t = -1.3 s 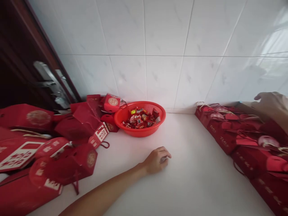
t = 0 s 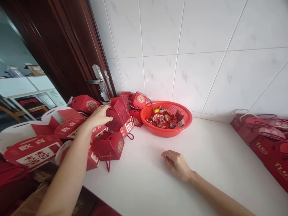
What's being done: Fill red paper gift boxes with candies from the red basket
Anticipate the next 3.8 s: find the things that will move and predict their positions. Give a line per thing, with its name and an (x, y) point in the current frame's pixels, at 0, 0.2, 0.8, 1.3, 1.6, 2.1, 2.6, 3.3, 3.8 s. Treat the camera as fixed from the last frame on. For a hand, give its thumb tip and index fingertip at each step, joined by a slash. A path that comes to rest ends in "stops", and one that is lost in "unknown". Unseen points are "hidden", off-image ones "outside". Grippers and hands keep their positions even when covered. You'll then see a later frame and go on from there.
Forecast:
red paper gift box with cord handles: (114, 119) (116, 118) (163, 159) (185, 166) (187, 164) (185, 161) (181, 161) (181, 161) (182, 164)
left hand: (112, 116)/(113, 108) (115, 115)/(115, 112) (159, 152)/(162, 157) (186, 175)/(178, 179) (189, 178)/(183, 181) (181, 177)/(175, 157) (178, 175)/(180, 152) (177, 178)/(171, 156) (183, 184)/(184, 163)
right hand: (167, 157)/(161, 159) (167, 156)/(162, 157) (178, 135)/(177, 140) (186, 152)/(184, 151) (191, 143)/(187, 144) (187, 153)/(183, 142) (183, 158)/(173, 139) (187, 154)/(181, 156) (185, 157)/(174, 140)

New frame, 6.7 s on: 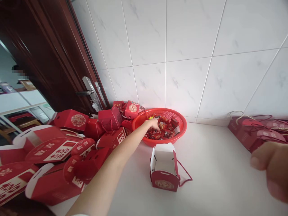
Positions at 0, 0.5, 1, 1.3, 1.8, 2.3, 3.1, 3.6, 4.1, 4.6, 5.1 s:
handful of red wrapped candies: hidden hidden hidden (166, 121) (170, 119) (170, 120) (170, 119) (170, 119) (168, 115) stops
left hand: (160, 133)/(157, 128) (159, 121)/(157, 121) (162, 123)/(158, 123) (165, 121)/(162, 124) (161, 121)/(161, 126) unknown

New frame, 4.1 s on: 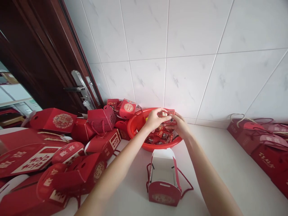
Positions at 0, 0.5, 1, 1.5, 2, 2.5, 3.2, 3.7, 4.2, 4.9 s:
left hand: (171, 117)/(168, 114) (164, 114)/(162, 115) (161, 116)/(159, 117) (163, 114)/(161, 117) (168, 121)/(164, 123) (164, 117)/(162, 118) (164, 119)/(162, 119) (159, 118)/(161, 118) (152, 138)/(154, 134) (158, 128)/(163, 125)
right hand: (169, 114)/(166, 114) (162, 120)/(165, 115) (163, 121)/(165, 115) (163, 121)/(161, 117) (166, 117)/(168, 114) (166, 117)/(168, 116) (164, 120)/(165, 117) (164, 121)/(166, 117) (165, 120)/(168, 117) (167, 119)/(169, 117)

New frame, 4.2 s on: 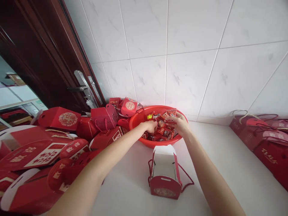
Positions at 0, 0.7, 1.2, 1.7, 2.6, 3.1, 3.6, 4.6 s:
left hand: (154, 135)/(155, 131) (159, 126)/(164, 122) (163, 119)/(165, 117) (165, 112)/(167, 114) (165, 114)/(169, 116) (161, 117)/(164, 114) (151, 131)/(152, 132) (156, 132)/(162, 131)

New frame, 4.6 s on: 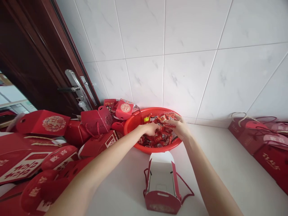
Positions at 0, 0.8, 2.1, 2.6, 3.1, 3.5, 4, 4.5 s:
handful of red wrapped candies: (167, 120) (168, 119) (170, 118) (175, 118) stops
left hand: (153, 136)/(159, 134) (156, 133)/(156, 134) (163, 121)/(165, 117) (162, 147)/(171, 148) (155, 140)/(160, 142) (150, 141)/(160, 135) (142, 133)/(144, 125) (154, 134)/(156, 124)
right hand: (164, 120)/(166, 116) (166, 116)/(167, 115) (167, 117)/(169, 114) (171, 114)/(175, 114) (170, 114)/(174, 114) stops

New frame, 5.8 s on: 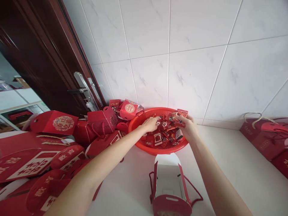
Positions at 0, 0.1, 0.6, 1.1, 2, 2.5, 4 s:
left hand: (155, 127)/(160, 120) (155, 124)/(159, 117) (164, 132)/(165, 126) (153, 140)/(154, 137) (143, 137)/(146, 131) (157, 138)/(155, 136) (163, 134)/(156, 132)

